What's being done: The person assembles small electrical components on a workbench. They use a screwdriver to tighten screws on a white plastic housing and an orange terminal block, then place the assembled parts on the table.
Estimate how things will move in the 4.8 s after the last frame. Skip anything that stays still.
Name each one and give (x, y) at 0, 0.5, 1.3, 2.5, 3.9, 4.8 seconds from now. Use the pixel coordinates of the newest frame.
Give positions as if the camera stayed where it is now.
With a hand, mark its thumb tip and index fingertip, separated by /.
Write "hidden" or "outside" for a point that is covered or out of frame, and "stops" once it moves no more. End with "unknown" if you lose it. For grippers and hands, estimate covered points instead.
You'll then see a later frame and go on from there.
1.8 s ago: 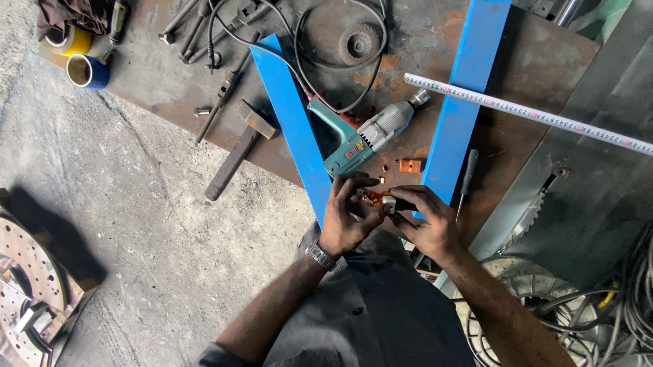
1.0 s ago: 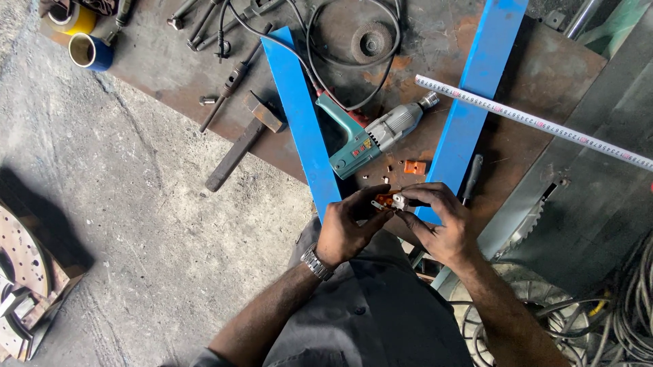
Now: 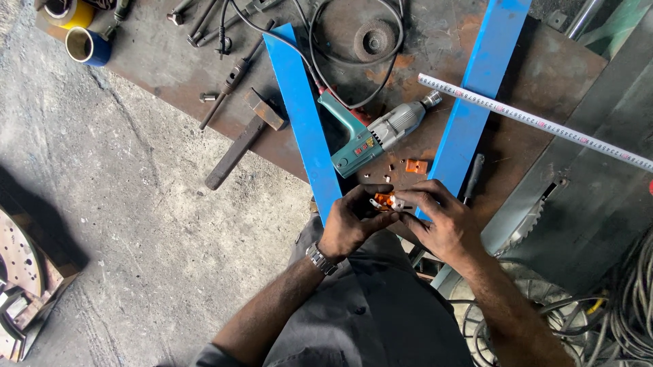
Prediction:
orange and white plastic housing: (387, 201) (393, 187) (384, 211) (375, 201) (353, 193) (364, 190)
left hand: (393, 218)/(387, 191) (393, 183)/(397, 187) (392, 218)/(389, 205) (373, 198)/(372, 192) (348, 193)/(342, 186) (354, 192)/(354, 185)
right hand: (400, 220)/(403, 196) (406, 193)/(409, 190) (392, 228)/(393, 207) (385, 217)/(389, 207) (379, 186)/(389, 180) (388, 196)/(384, 192)

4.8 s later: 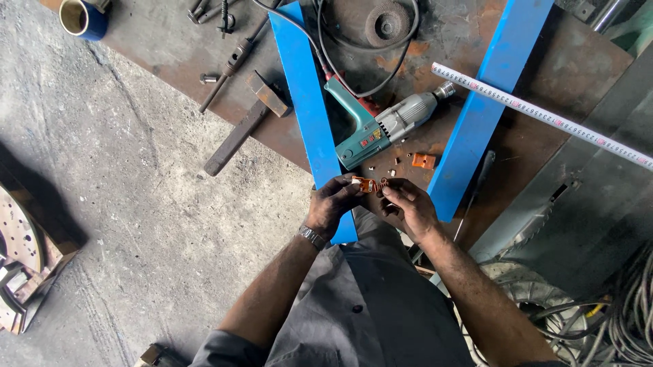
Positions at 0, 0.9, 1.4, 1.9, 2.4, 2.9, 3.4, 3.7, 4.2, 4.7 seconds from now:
small orange-brown terminal block: (382, 187) (382, 184) (383, 185) (401, 185) hidden hidden hidden hidden hidden hidden
right hand: (388, 191)/(384, 187) (391, 187)/(388, 184) (391, 190)/(391, 188) (402, 186)/(406, 181) (387, 176)/(394, 173) (376, 188)/(380, 186) (379, 188)/(383, 186) (380, 189)/(385, 187) (382, 188)/(385, 186) (381, 187)/(386, 180)

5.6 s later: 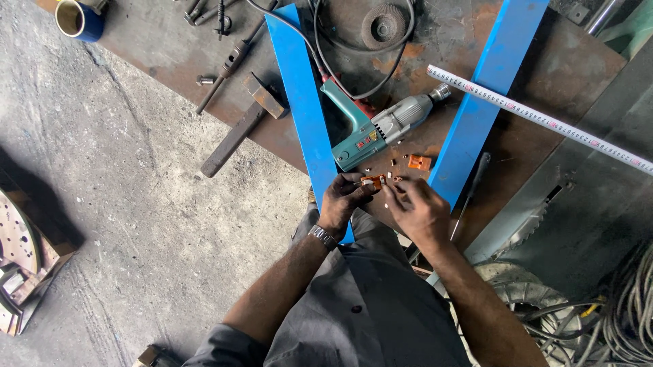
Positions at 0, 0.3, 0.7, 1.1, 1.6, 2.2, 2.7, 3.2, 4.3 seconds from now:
screwdriver with blue-black handle: (472, 190) (472, 190) (504, 196) (454, 230) (421, 248) (410, 256) (398, 258) (402, 250) (397, 249)
right hand: (388, 188)/(400, 184) (482, 175)/(502, 169) (497, 190)/(540, 158) (486, 226)/(525, 209) (458, 245)/(500, 234) (450, 251)/(490, 244) (441, 256)/(481, 244) (433, 251)/(465, 249) (440, 256)/(458, 245)

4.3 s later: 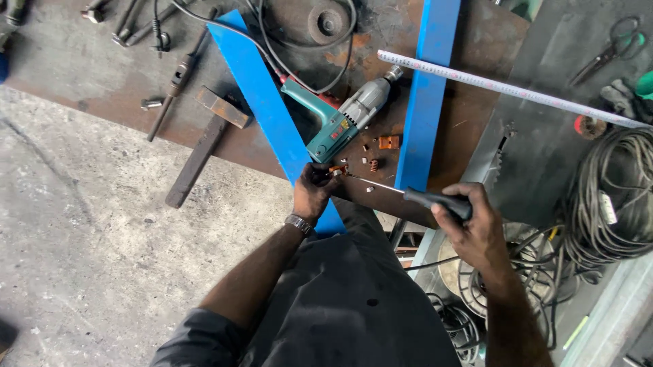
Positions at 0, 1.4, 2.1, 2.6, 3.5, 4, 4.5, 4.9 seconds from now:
orange and white plastic housing: (338, 170) (363, 171) (358, 170) (358, 171) (350, 170) (338, 165) (341, 174) (339, 170)
screwdriver with blue-black handle: (416, 197) (434, 218) (451, 217) (446, 217) (433, 214) (474, 170) (468, 157) (468, 157)
left hand: (340, 179)/(330, 170) (359, 182)/(354, 168) (354, 179)/(346, 170) (358, 180)/(347, 173) (353, 178)/(340, 172) (337, 167)/(328, 164) (336, 173)/(332, 170) (336, 173)/(332, 170)
right hand: (437, 208)/(445, 197) (452, 232)/(467, 220) (468, 238)/(494, 223) (461, 238)/(487, 222) (448, 236)/(465, 226) (477, 192)/(484, 186) (405, 179)/(404, 172) (375, 170)/(375, 161)

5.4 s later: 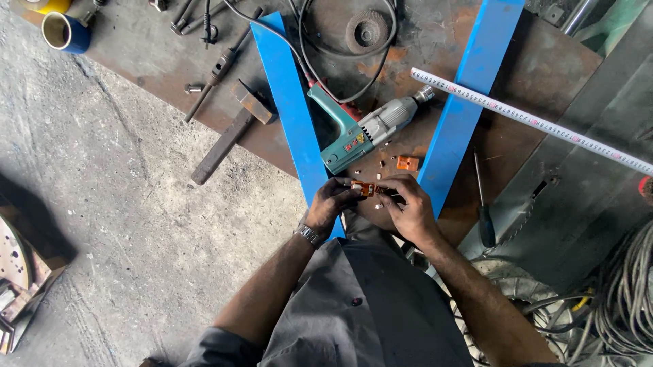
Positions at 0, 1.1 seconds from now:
left hand: (353, 191)/(351, 183) (366, 196)/(360, 182)

